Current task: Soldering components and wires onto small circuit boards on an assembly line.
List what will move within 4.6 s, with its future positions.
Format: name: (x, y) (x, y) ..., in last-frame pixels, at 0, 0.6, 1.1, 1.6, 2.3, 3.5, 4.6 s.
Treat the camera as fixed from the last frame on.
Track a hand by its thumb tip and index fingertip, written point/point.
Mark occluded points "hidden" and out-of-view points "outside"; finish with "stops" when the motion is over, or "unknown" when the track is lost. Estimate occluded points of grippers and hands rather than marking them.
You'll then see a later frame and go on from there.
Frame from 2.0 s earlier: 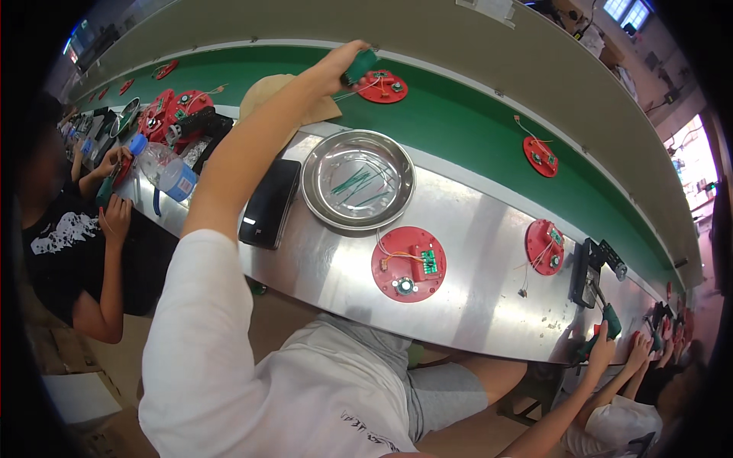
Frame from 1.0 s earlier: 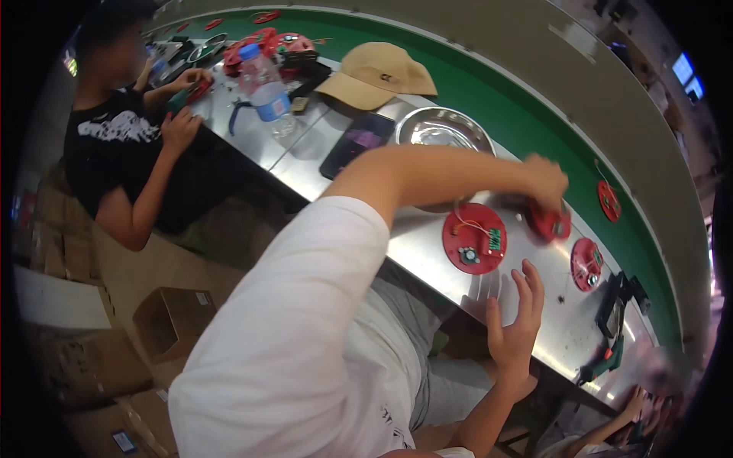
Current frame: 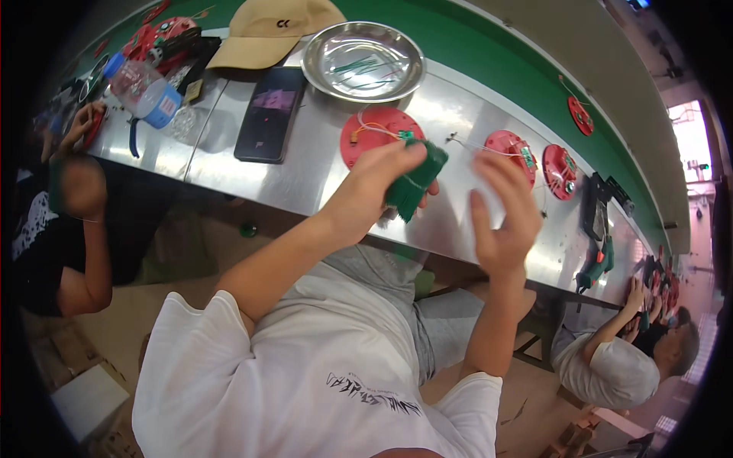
bundle of green wires: (415, 180) (468, 165) (491, 180) (496, 193) (484, 205) (469, 194) (389, 160)
thin rubber band: (413, 184) hidden hidden (487, 201) (471, 212) (460, 196) (538, 169)
left hand: (423, 150)/(437, 171) (482, 188)/(476, 177) (502, 213)/(502, 180) (505, 236)/(504, 209) (497, 241)/(502, 213) (468, 220)/(463, 218) (383, 192)/(385, 169)
right hand: (471, 191)/(471, 157) (463, 197)/(465, 185) (492, 198)/(495, 196) (505, 214)/(506, 207) (490, 237)/(499, 212) (495, 198)/(510, 186) (547, 167)/(546, 155)

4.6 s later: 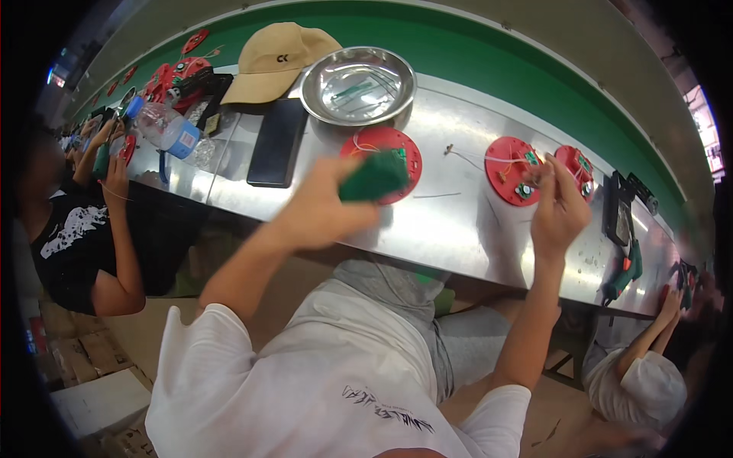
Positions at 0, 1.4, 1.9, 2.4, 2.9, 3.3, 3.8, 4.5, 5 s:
bundle of green wires: (374, 176) (357, 94) stops
thin rubber band: (541, 169) (504, 247) (572, 241) hidden hidden hidden hidden hidden hidden
short green wire: (436, 195) (436, 195) (436, 195) (436, 195) (476, 225) hidden hidden hidden hidden
short green wire: (495, 215) (495, 215) (495, 215) (495, 215) (495, 215) (501, 221) (496, 238) (487, 263) (491, 266)
short green wire: hidden hidden (539, 225) (539, 225) (539, 225) (539, 225) (534, 227) (529, 229) (496, 259)
left hand: (372, 208)/(375, 186) (501, 236)/(507, 221) (402, 105)/(403, 100) (375, 143)/(383, 114) (454, 262)/(463, 225) (486, 258)/(484, 234) (492, 239)/(494, 230) (463, 267)/(472, 258) (460, 275)/(473, 257)
right hand: (549, 165)/(547, 152) (515, 237)/(510, 222) (582, 235)/(586, 225) (577, 251)/(598, 224) (573, 248)/(575, 242) (566, 179)/(564, 164) (556, 197)/(562, 170) (533, 241)/(535, 228) (490, 278)/(498, 260)

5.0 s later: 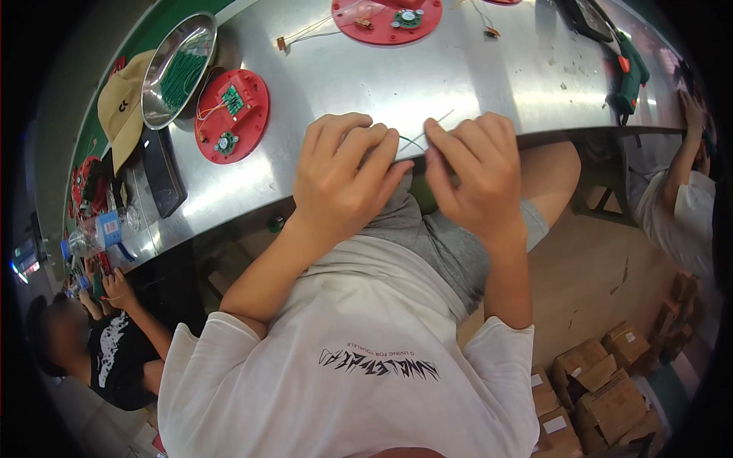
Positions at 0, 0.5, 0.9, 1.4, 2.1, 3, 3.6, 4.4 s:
green soldering gun: (630, 73) (630, 73) (630, 73) (630, 73) (630, 73) (660, 105) (652, 89) (583, 79)
short green wire: (435, 123) (412, 127) (410, 131) hidden hidden hidden hidden hidden
left hand: (399, 165)/(395, 138) (389, 154)/(394, 135) (388, 140)/(389, 137) (392, 153)/(392, 147) (166, 88)/(162, 84) (166, 81)/(164, 77) (154, 77)/(155, 78) (179, 84)/(178, 83)
right hand: (439, 151)/(433, 125) (414, 162)/(406, 131) (404, 162)/(405, 133) (414, 146)/(416, 142) (551, 118)/(565, 97) (650, 110)/(644, 103) (625, 110)/(625, 72) (554, 102)/(550, 66)

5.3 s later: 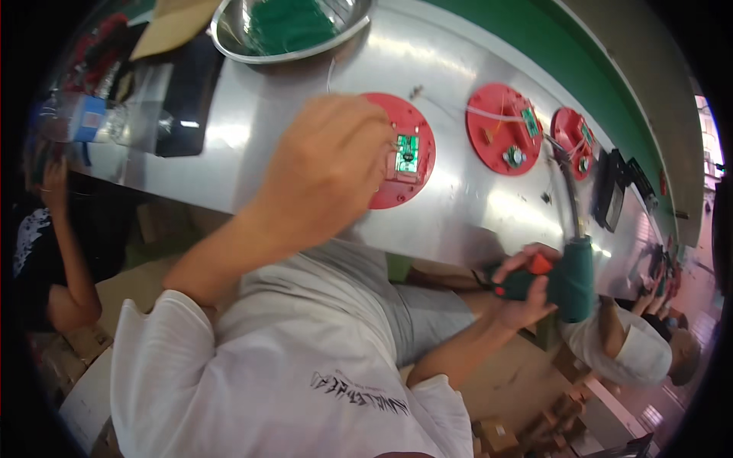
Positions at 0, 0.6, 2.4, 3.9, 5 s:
red disc with circuit board: (393, 150) (393, 150) (393, 150) (393, 150) (408, 162)
green soldering gun: (567, 281) (521, 303) (530, 306) (526, 296) (587, 266)
left hand: (372, 143)/(378, 130) (388, 166)/(399, 157) (386, 180)/(406, 162) (384, 177)/(406, 158) (399, 167)/(420, 119)
right hand: (539, 279)/(543, 245) (475, 300)/(487, 279) (498, 305)/(509, 266) (486, 296)/(497, 271) (576, 260)/(567, 242)

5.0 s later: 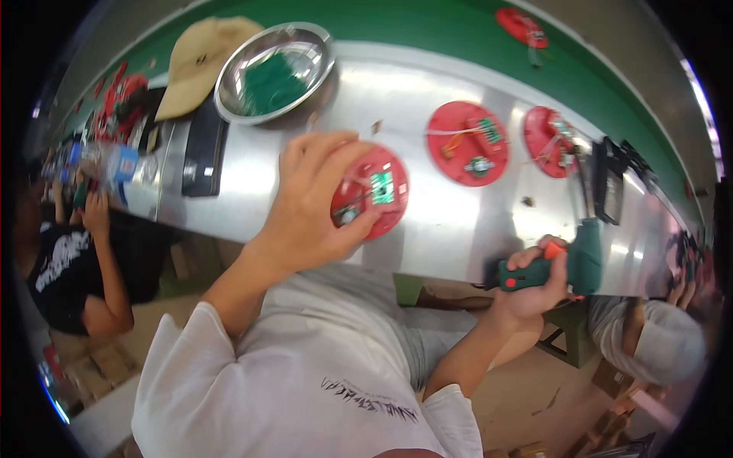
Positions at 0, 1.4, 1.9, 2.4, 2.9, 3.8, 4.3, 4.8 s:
red disc with circuit board: (364, 191) (507, 43) (477, 6) stops
red disc with circuit board: (521, 26) (521, 26) (369, 213) (360, 180) stops
green soldering gun: (578, 261) (557, 252) (575, 260) (587, 275) (588, 272) (587, 270) (587, 269) (473, 302)
left hand: (364, 197)/(367, 154) (508, 34)/(523, 22) (358, 183)/(407, 182) (320, 92)/(333, 75) (294, 80)/(295, 74) (288, 62)/(295, 54) (305, 65)/(312, 58) (350, 186)/(351, 181)
right hand: (566, 257)/(554, 241) (545, 241)/(541, 239) (560, 244)/(556, 239) (574, 260)/(567, 247) (575, 263)/(570, 250) (573, 261)/(563, 247) (568, 262)/(564, 238) (438, 314)/(453, 271)

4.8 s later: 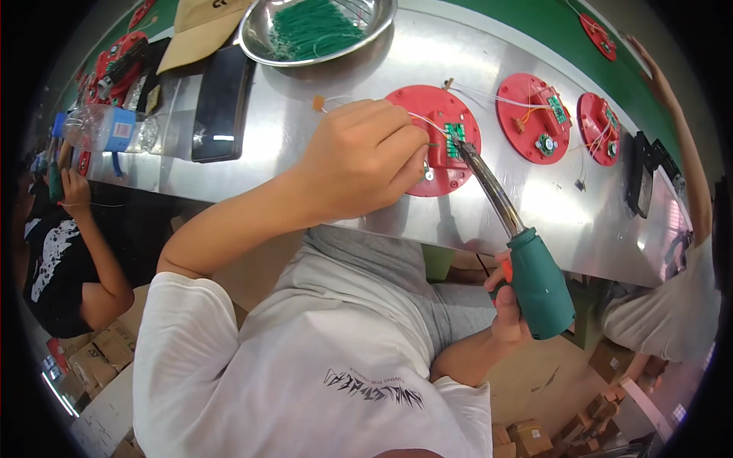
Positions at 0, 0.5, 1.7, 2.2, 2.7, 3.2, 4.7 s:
green soldering gun: (538, 284) (547, 282) (563, 273) (555, 280) (554, 276) (558, 271) (615, 233)
left hand: (414, 148)/(419, 142) (422, 150)/(424, 145) (415, 146)/(420, 141) (418, 149)/(434, 137) (418, 151)/(435, 138) (419, 150)/(435, 140) (412, 131)/(424, 121)
right hand: (505, 296)/(516, 250) (508, 290)/(525, 251) (534, 285)/(538, 247) (519, 289)/(529, 251) (517, 289)/(530, 252) (524, 284)/(540, 244) (614, 231)/(600, 202)

